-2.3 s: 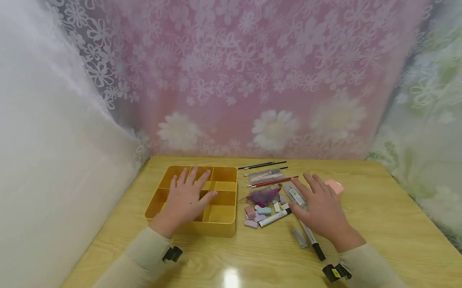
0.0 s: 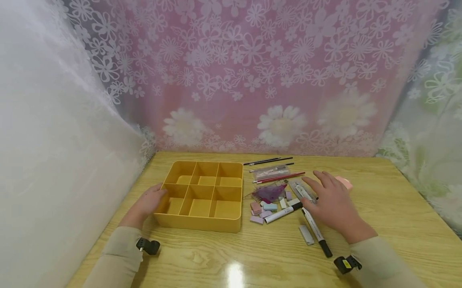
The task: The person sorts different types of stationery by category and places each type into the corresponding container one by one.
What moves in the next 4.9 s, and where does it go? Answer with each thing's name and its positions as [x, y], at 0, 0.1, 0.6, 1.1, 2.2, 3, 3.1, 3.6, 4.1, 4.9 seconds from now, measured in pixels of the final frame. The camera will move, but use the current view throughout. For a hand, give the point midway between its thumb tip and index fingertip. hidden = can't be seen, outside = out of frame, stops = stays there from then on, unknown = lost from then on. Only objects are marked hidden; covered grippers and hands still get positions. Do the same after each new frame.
pink and cream eraser: [344, 184] [344, 184] [344, 184] [329, 188] [317, 177] [220, 163] [208, 165] [165, 191] [166, 203] [167, 206]
right hand: [306, 188] [309, 185] [322, 180] [324, 185] [315, 180] [220, 167] [208, 170] [167, 191] [168, 204] [171, 206]

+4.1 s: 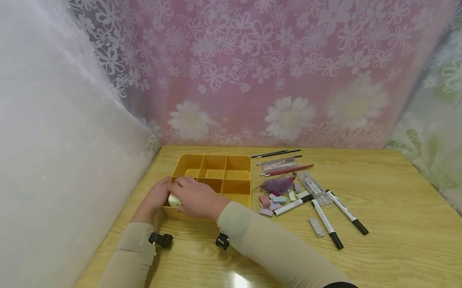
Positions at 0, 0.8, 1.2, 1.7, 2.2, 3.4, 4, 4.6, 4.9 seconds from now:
right hand: [178, 199] [181, 201] [184, 201] [226, 165] [266, 155] [285, 164] [287, 162] [292, 166] [291, 164]

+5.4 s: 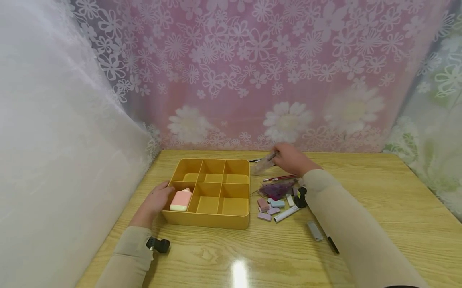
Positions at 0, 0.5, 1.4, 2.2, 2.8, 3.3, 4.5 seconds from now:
small clear plastic case: [264, 163] [259, 157] [226, 149] [189, 161] [190, 169] stops
right hand: [276, 157] [261, 147] [226, 138] [192, 147] [195, 159] [201, 159] [281, 170]

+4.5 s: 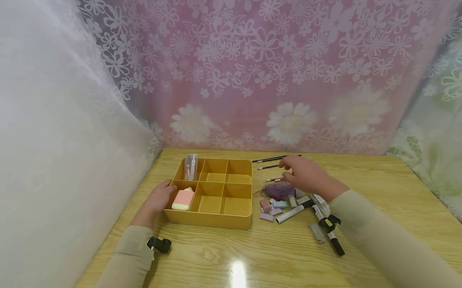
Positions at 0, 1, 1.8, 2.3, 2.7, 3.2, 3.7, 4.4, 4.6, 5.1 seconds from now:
clear compass case with label: [321, 202] [317, 197] [315, 194] [316, 184] [319, 179] [297, 168] [262, 161] [215, 156] [202, 157] [192, 164]
right hand: [284, 171] [331, 207] [332, 206] [329, 188] [321, 170] [301, 151] [269, 141] [221, 139] [209, 140] [196, 150]

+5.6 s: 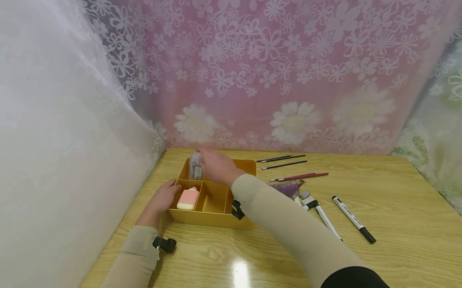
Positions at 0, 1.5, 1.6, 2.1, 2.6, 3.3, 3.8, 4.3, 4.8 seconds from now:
white marker with black cap: [310, 206] [310, 206] [310, 206] [310, 206] [310, 206] [305, 210] [303, 210] [303, 206] [297, 202]
right hand: [202, 155] [254, 154] [260, 158] [282, 171] [301, 186] [317, 205] [319, 204] [319, 198] [309, 189]

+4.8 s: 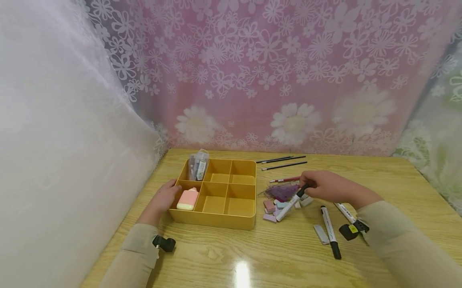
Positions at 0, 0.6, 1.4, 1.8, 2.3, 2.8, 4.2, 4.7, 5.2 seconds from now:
white marker with black cap: [292, 203] [278, 194] [235, 159] [224, 166] [227, 170] [223, 170] stops
white marker with black cap: [331, 232] [331, 232] [331, 232] [331, 232] [331, 232] [331, 232] [331, 232] [331, 232] [320, 231]
right hand: [307, 190] [284, 177] [243, 143] [229, 152] [229, 159] [236, 158] [309, 193] [328, 230] [335, 244]

